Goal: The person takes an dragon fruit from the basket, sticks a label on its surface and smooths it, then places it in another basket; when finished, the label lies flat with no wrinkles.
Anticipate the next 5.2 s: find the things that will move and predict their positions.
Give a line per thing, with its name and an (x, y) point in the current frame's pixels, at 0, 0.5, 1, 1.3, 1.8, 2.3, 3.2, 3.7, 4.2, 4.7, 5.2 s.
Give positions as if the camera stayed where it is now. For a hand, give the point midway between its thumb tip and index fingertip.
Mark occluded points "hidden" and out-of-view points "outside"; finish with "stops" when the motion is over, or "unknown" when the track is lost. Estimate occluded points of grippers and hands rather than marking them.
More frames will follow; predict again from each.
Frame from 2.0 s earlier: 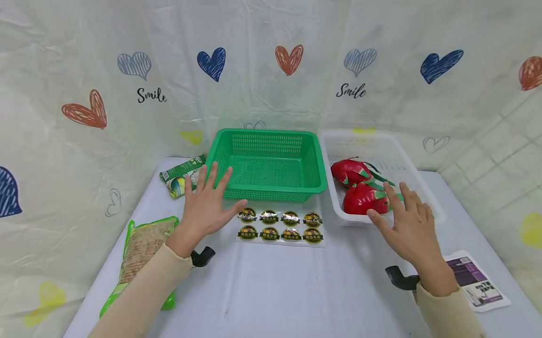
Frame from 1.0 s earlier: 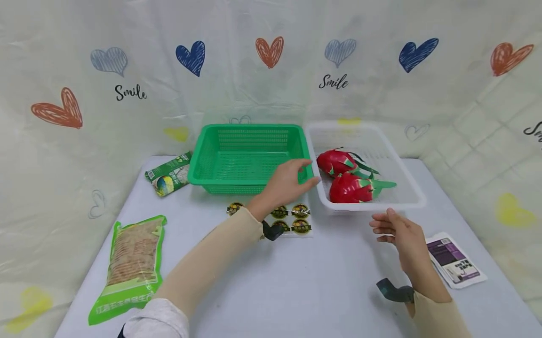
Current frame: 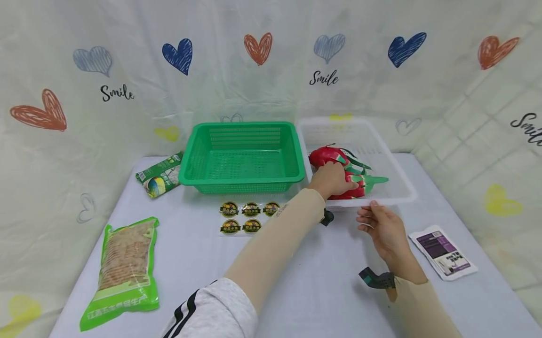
red dragon fruit with green tip: (351, 185) (351, 186) (348, 178) (341, 174) (313, 206) (271, 246) (263, 258) (255, 257) stops
left hand: (356, 181) (355, 182) (358, 167) (353, 163) (322, 194) (280, 236) (273, 248) (258, 212) (259, 206) (262, 211) (263, 213)

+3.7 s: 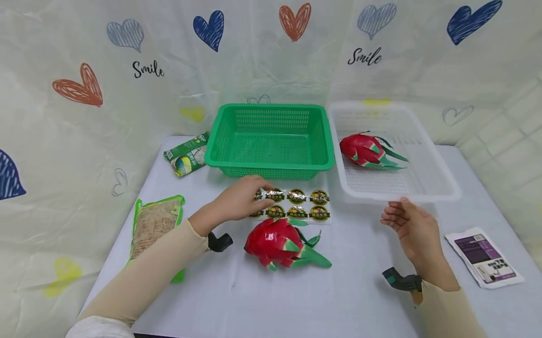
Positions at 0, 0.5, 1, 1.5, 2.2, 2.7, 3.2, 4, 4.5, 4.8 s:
round gold and black label: (275, 195) (275, 195) (275, 195) (276, 197) (278, 200) (275, 198) (276, 206) (262, 243) stops
left hand: (282, 199) (284, 193) (286, 198) (287, 200) (286, 196) (283, 193) (286, 199) (263, 240) stops

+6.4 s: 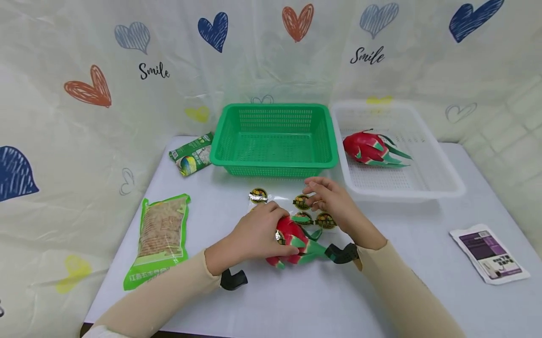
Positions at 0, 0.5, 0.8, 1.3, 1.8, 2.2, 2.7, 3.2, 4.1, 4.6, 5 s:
red dragon fruit with green tip: (290, 241) (280, 243) (275, 231) (264, 203) (255, 164) (261, 143) (263, 135) stops
round gold and black label: (279, 238) (267, 240) (258, 227) (246, 199) (240, 158) (250, 135) hidden hidden hidden (257, 130) (257, 130)
left hand: (299, 236) (289, 239) (281, 227) (271, 197) (265, 157) (273, 136) (277, 128) (278, 129) (287, 120) (301, 138) (308, 156)
right hand: (315, 183) (317, 169) (316, 169) (315, 169) (316, 169) (314, 169) (315, 169) (314, 170) (315, 170) (328, 188) (371, 206)

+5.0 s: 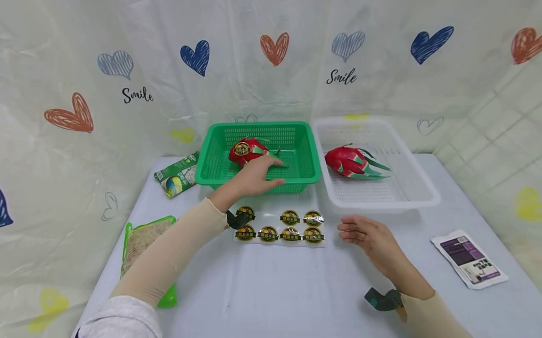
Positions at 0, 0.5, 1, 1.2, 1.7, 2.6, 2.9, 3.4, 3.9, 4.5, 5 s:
red dragon fruit with thin green leaves: (346, 161) (346, 161) (346, 161) (350, 162) (353, 164) (357, 174) (359, 175) (372, 169) (344, 187) (288, 261) (276, 265)
left hand: (291, 172) (316, 167) (346, 152) (352, 148) (364, 150) (367, 171) (371, 171) (384, 167) (352, 187) (298, 259) (284, 263)
right hand: (354, 217) (390, 202) stops

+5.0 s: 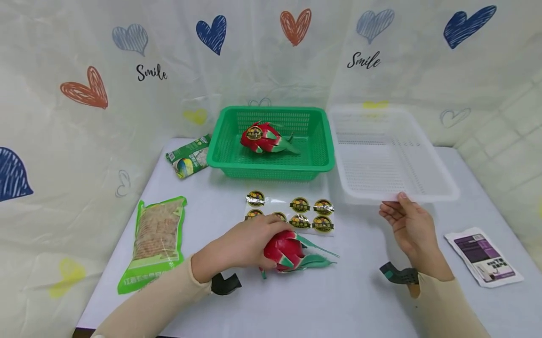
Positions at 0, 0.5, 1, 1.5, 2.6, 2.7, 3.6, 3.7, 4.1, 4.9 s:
red dragon fruit with thin green leaves: (285, 252) (276, 244) (276, 244) (276, 244) (276, 244) (276, 244) (276, 244) (276, 244) (274, 247) (270, 248)
round gold and black label: (255, 198) (255, 198) (256, 198) (263, 200) (269, 204) (268, 203) (269, 219) (269, 223) (264, 236) (260, 239)
clear sheet of gold labels: (289, 213) (289, 213) (289, 214) (292, 213) (298, 215) stops
left hand: (292, 250) (274, 206) (268, 199) (274, 199) (279, 202) (278, 200) (277, 210) (272, 218) (266, 232) (265, 234)
right hand: (404, 195) (393, 201) (324, 206) (284, 198) (283, 202) (283, 202) (286, 222) (285, 227) (282, 238) (282, 236)

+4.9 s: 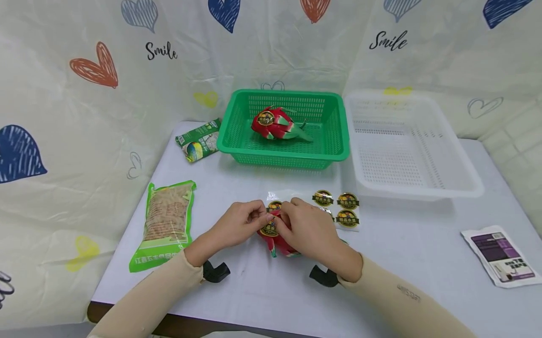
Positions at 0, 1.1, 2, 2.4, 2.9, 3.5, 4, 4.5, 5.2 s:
red dragon fruit with thin green leaves: (279, 236) (281, 235) (294, 229) (298, 229) (294, 232) (287, 233) (263, 204) (260, 151) (270, 134)
round gold and black label: (269, 227) (276, 231) (284, 224) (285, 224) (281, 229) (271, 233) (245, 204) (243, 146) (260, 127)
left hand: (274, 222) (274, 227) (306, 226) (308, 221) (303, 228) (294, 229) (268, 202) (267, 145) (280, 127)
right hand: (292, 226) (293, 235) (307, 220) (325, 198) (323, 161) stops

